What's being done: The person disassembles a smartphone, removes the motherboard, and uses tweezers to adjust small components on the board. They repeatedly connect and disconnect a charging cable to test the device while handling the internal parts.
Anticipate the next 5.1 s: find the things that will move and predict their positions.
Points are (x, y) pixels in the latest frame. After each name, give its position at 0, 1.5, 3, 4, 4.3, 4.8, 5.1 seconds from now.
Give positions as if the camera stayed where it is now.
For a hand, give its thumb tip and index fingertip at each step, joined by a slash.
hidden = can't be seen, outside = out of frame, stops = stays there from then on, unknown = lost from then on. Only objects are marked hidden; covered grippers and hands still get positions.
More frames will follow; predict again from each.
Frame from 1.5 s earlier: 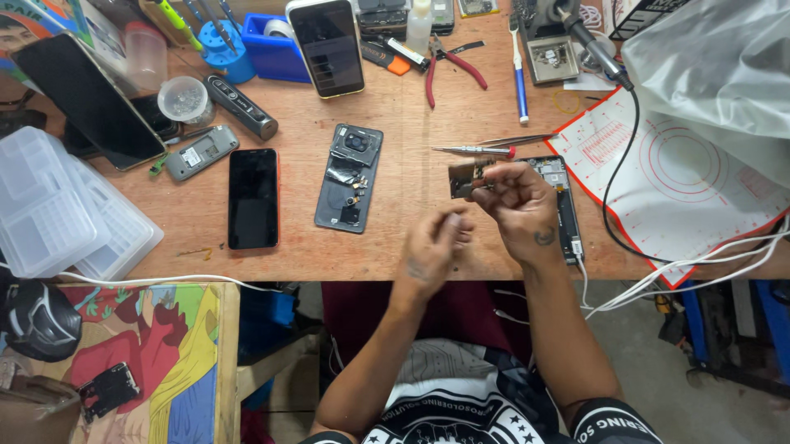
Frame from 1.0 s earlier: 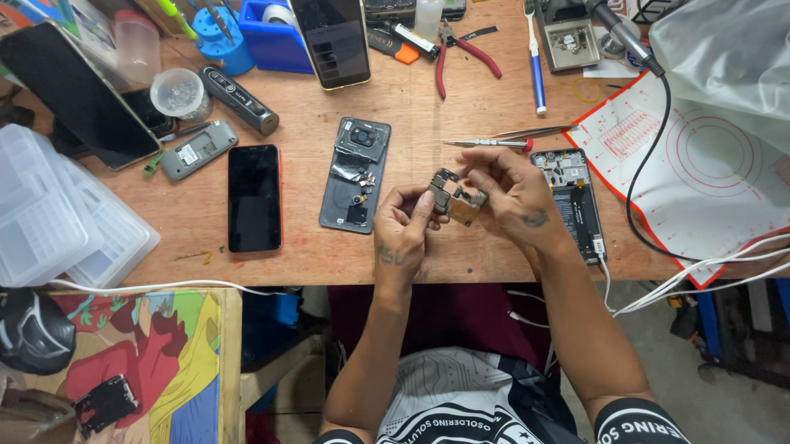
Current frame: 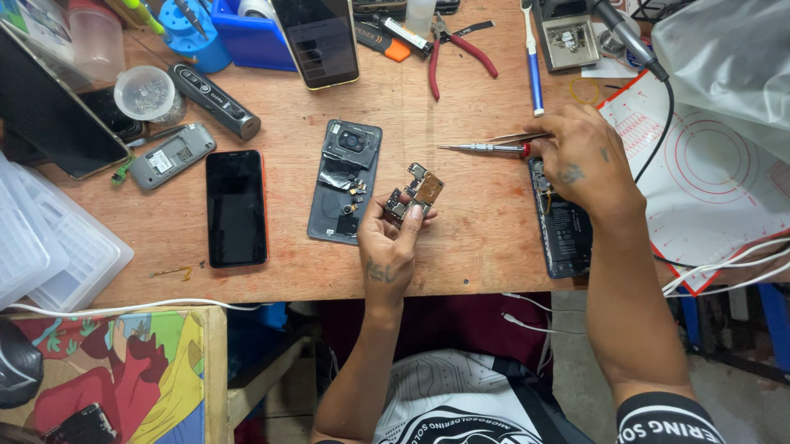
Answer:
metal tweezers: (521, 137) (514, 178) (505, 199) (521, 200) (513, 225) (495, 239) (497, 238)
red-capped precision screwdriver: (489, 149) (474, 100) (449, 80) stops
right hand: (536, 144)/(531, 129) (473, 189)/(482, 166) (459, 199)/(472, 190) (476, 200)/(490, 194) (471, 221)/(488, 214) (455, 231)/(469, 225) (455, 228)/(471, 224)

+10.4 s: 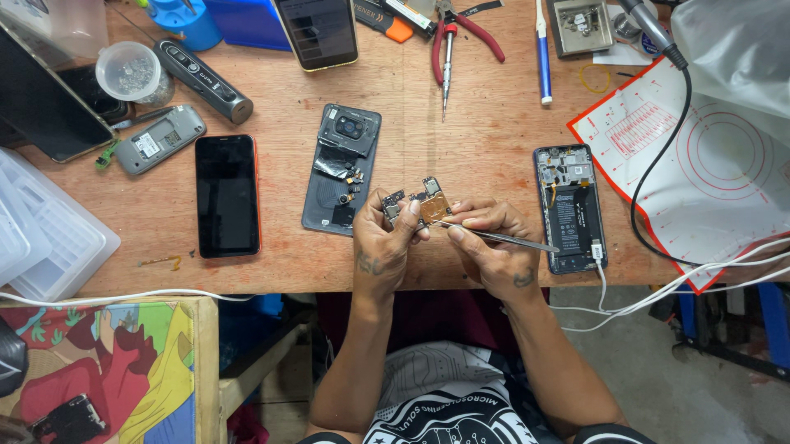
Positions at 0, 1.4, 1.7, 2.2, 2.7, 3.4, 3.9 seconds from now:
metal tweezers: (499, 237) (497, 236) (497, 236) (498, 235) (493, 239) (518, 222) (510, 229)
right hand: (454, 232)/(467, 228) (454, 233)/(466, 229) (454, 233)/(467, 230) (454, 232)/(469, 229) (451, 233)/(464, 229) (487, 203)/(480, 194) (460, 223)/(463, 187)

